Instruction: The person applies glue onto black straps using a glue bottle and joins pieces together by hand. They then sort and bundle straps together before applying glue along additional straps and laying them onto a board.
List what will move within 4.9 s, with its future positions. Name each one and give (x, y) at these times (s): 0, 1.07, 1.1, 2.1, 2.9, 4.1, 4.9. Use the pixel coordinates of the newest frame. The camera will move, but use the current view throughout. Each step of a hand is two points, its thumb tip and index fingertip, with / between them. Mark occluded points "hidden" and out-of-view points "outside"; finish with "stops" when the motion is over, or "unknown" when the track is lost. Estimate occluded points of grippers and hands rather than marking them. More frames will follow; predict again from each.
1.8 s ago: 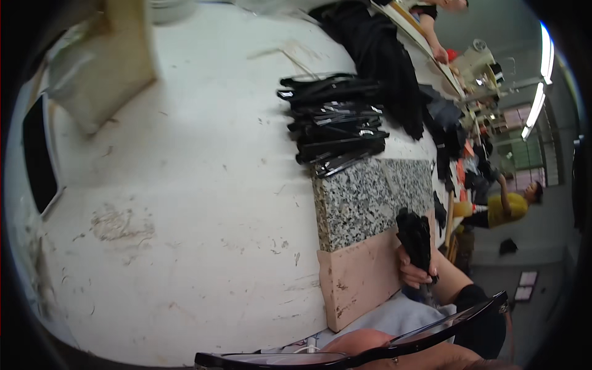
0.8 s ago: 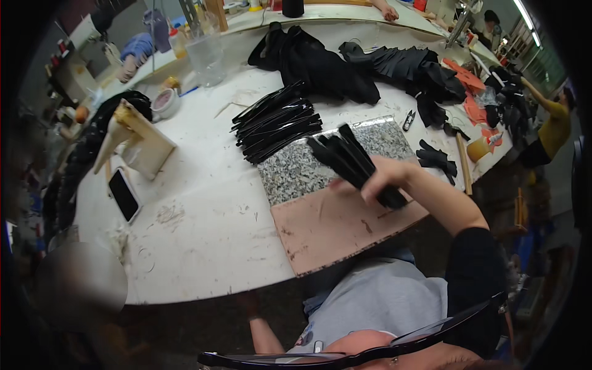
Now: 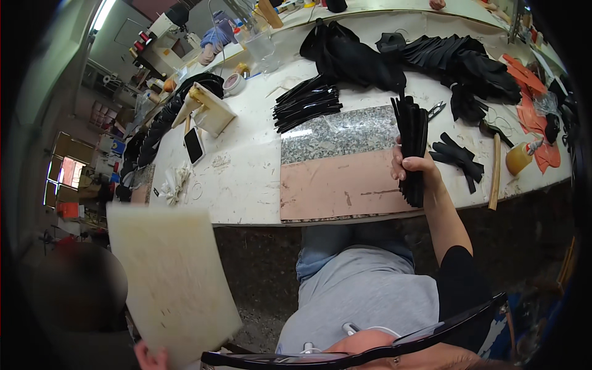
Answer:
bundle of black straps: (413, 148) (437, 161) (433, 168) (362, 106) (272, 190) (302, 146) (376, 117)
white plastic cutting board: (172, 282) (350, 148) (349, 149) (363, 154) (356, 159) (362, 182) (362, 182)
left hand: (165, 348)/(147, 336) (283, 135)/(293, 129) (281, 135)/(292, 129) (382, 128)/(379, 108) (275, 204)/(285, 196) (288, 124)/(315, 122) (343, 136)/(347, 126)
right hand: (408, 164)/(396, 142) (428, 195)/(439, 171) (424, 200)/(436, 176) (361, 150)/(377, 101) (418, 168)/(424, 165) (420, 130)/(422, 131) (376, 148)/(374, 141)

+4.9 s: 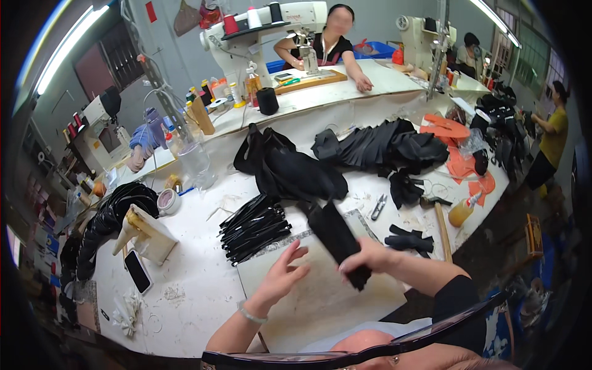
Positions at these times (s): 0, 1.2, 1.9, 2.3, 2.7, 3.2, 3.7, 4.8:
bundle of black straps: (339, 242) hidden (347, 84) stops
white plastic cutting board: (319, 289) (324, 278) (211, 336) (201, 323) (194, 322) stops
thick bundle of black straps: hidden (243, 218) (243, 218) (250, 219) (248, 222) (232, 204) (231, 216) (253, 325)
left hand: (307, 264)/(305, 250) (269, 301)/(242, 289) outside outside/(187, 361) (183, 354)/(166, 348) (244, 237)/(245, 231) (233, 214)/(234, 206) (245, 320)/(246, 304)
right hand: (343, 270)/(337, 261) (382, 261)/(381, 243) (200, 289)/(186, 264) (264, 233)/(243, 200) (266, 231)/(246, 214) (251, 212)/(236, 192) (249, 232)/(241, 211) (300, 230)/(299, 222)

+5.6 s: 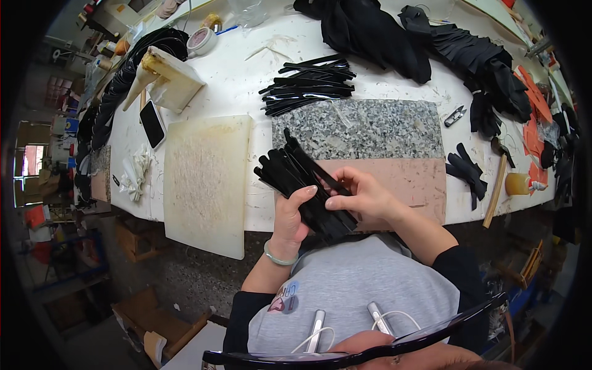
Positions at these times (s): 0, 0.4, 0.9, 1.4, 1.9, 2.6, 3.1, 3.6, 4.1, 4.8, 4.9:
thick bundle of black straps: (303, 188) (307, 186) (292, 195) (299, 190) (301, 193) (303, 192) (302, 194) (302, 193) (312, 197) (314, 199) (315, 201)
bundle of glossy black straps: hidden hidden (347, 155) (362, 168) (354, 160) (362, 165) stops
left hand: (312, 192)/(315, 175) (315, 189)/(314, 172) (299, 192)/(303, 177) (317, 193)/(315, 176) (311, 195)/(313, 178) (315, 199)/(316, 180) (319, 197)/(315, 181) (309, 197)/(309, 182) (323, 203)/(326, 184) (330, 202)/(329, 186) (336, 206)/(332, 186)
right hand: (328, 201)/(326, 186) (331, 195)/(333, 186) (356, 181)/(354, 156) (329, 219)/(332, 190) (369, 179)/(366, 167) (333, 208)/(339, 194) (332, 207)/(334, 189) (387, 163)/(383, 155) (379, 174)/(388, 147) (347, 198)/(343, 191) (344, 184)/(342, 174)

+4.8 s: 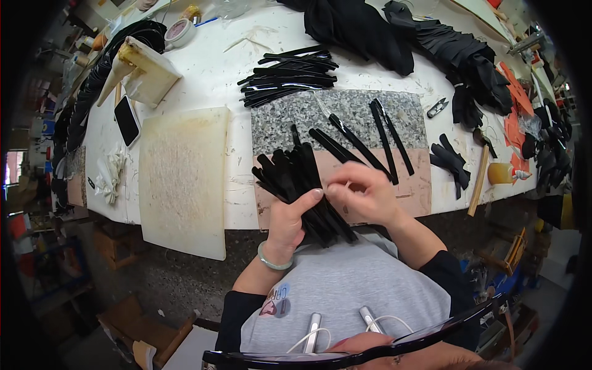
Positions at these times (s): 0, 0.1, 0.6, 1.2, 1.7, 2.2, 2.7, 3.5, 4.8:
thick bundle of black straps: (300, 192) (301, 194) (300, 189) (303, 193) (263, 191) (297, 195) (288, 196) (285, 193) (291, 187)
left hand: (315, 195)/(313, 178) (322, 199)/(317, 179) (316, 187)/(313, 167) (311, 183)/(314, 167) (262, 176)/(274, 176) (314, 193)/(311, 170) (309, 190)/(306, 175) (300, 186)/(301, 179) (306, 180)/(304, 164)
right hand: (333, 191)/(329, 183) (330, 176)/(327, 166) (321, 168)/(321, 160) (320, 178)/(318, 168) (395, 142)/(387, 129) (318, 180)/(314, 172) (365, 131)/(367, 117) (362, 133)/(374, 110) (304, 172)/(308, 162)

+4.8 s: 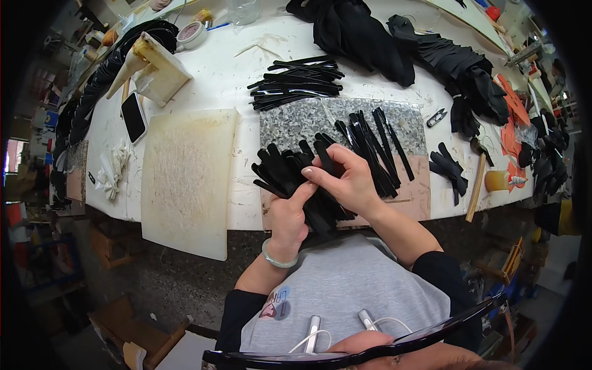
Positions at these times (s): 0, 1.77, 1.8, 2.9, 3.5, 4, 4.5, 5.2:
thick bundle of black straps: (298, 187) (299, 182) (299, 182) (298, 186) (287, 182) (272, 89) hidden hidden
bundle of glossy black straps: (371, 153) (371, 153) (371, 153) (371, 153) (371, 153) (371, 153) (406, 167) (401, 173)
left hand: (312, 181)/(311, 166) (311, 174)/(309, 161) (312, 174)/(310, 161) (320, 183)/(315, 169) (302, 177)/(299, 161) (270, 117)/(263, 101) (345, 181)/(395, 139) (342, 173)/(350, 158)
right hand: (311, 173)/(316, 163) (336, 181)/(334, 153) (328, 193)/(325, 165) (338, 187)/(335, 178) (371, 156)/(378, 138) (308, 98)/(296, 81) (426, 106)/(426, 78) (442, 166)/(441, 158)

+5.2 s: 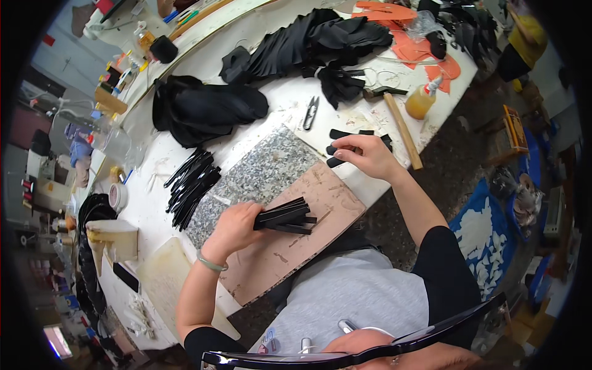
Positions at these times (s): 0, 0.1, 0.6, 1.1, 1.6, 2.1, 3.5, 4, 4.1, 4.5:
bundle of glossy black straps: (274, 218) (277, 221) (261, 222) (248, 219) (253, 231) (159, 282) (255, 196) (247, 206) (247, 206) (245, 212)
glue bottle with red cap: (420, 102) (420, 102) (420, 102) (420, 102) (420, 102) (420, 102) (431, 93) (382, 170) (367, 184) (357, 171)
left hand: (264, 230)/(262, 215) (267, 233)/(264, 219) (264, 231)/(255, 214) (253, 252)/(192, 233) (283, 245)/(275, 230) (172, 287)/(174, 282) (272, 214)/(240, 182) (241, 236)/(233, 227) (240, 237)/(233, 228) (228, 240)/(224, 237)
right hand: (340, 156)/(337, 147) (334, 167)/(331, 157) (291, 259)/(253, 201) (267, 215)/(255, 205) (280, 264)/(258, 249) (211, 193)/(197, 191) (418, 100)/(429, 88) (383, 204)/(367, 157) (364, 223)/(354, 173) (361, 195)/(358, 156)

